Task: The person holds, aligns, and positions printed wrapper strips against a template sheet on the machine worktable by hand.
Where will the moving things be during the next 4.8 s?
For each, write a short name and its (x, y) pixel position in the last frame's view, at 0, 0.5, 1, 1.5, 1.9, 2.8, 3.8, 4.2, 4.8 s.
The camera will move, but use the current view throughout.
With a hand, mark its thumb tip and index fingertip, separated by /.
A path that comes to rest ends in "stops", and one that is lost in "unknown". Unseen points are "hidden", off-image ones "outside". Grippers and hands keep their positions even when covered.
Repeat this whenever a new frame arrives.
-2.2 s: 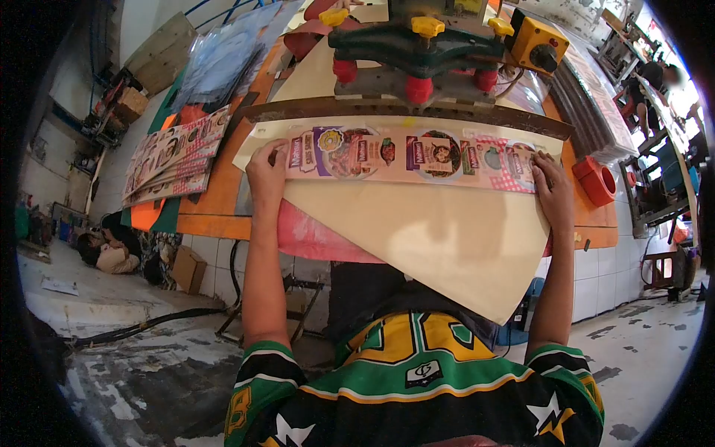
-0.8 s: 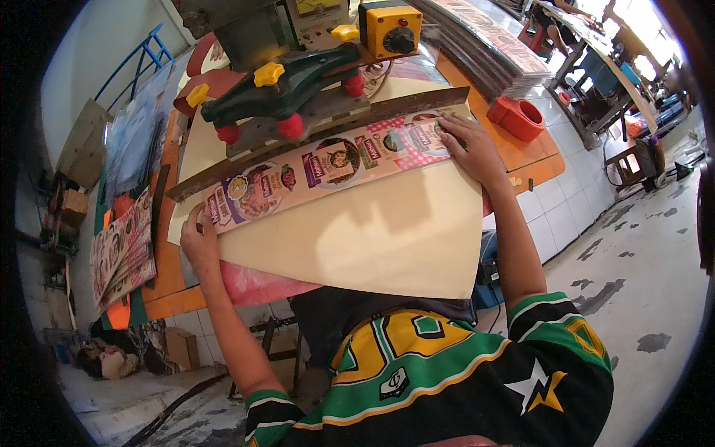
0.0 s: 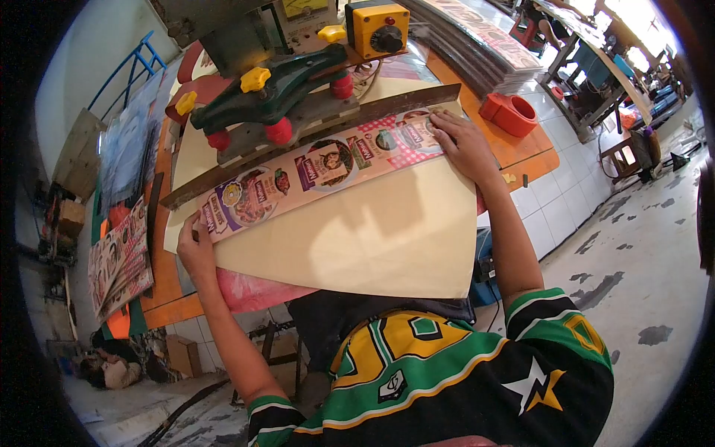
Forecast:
left hand: (200, 220)/(197, 214) (200, 221)/(197, 214) (198, 222)/(196, 213) (198, 223)/(196, 214) (198, 223)/(196, 214) (199, 221)/(196, 214) (211, 211)/(176, 177) (215, 211)/(179, 183) (217, 209)/(180, 185)

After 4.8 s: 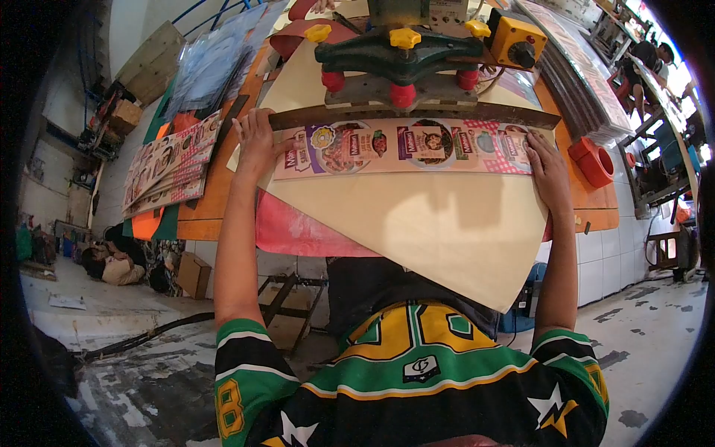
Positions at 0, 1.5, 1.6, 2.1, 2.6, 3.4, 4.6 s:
left hand: (301, 146)/(270, 111) (313, 186)/(307, 160) (320, 194)/(313, 169) (303, 192)/(302, 181) stops

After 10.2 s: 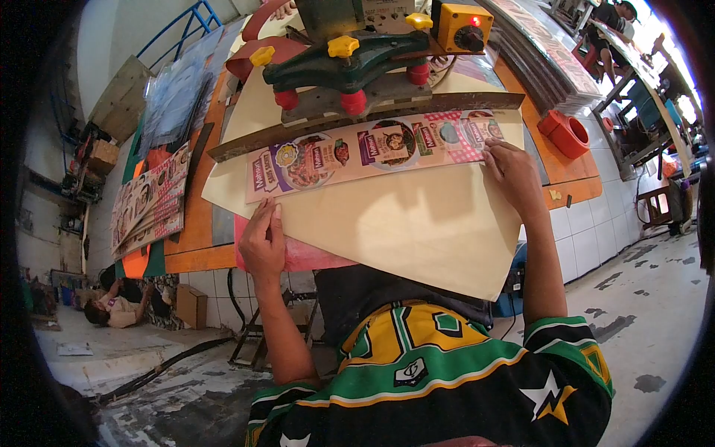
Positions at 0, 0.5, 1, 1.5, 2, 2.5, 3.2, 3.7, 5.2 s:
right hand: (488, 154)/(489, 150) (489, 154)/(490, 149) (490, 143)/(488, 130) (484, 138)/(483, 119) (485, 138)/(484, 120) unknown

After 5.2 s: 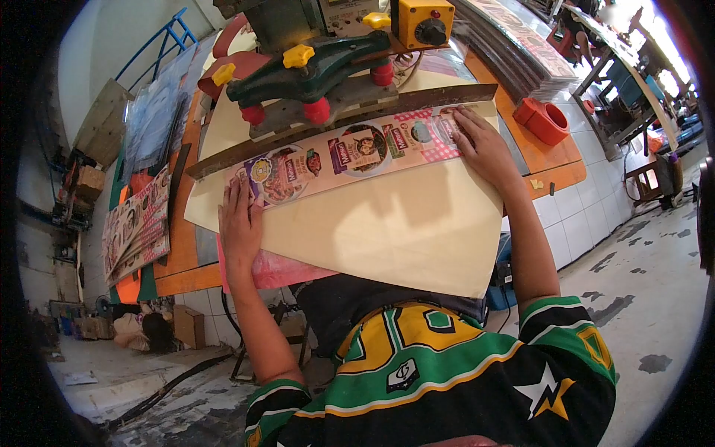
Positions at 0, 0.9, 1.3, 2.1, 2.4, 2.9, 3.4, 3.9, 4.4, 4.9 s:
right hand: (458, 133)/(458, 114) (457, 132)/(458, 113) (457, 133)/(457, 114) (465, 129)/(477, 114) (469, 127)/(476, 114) (471, 130)/(472, 119) stops

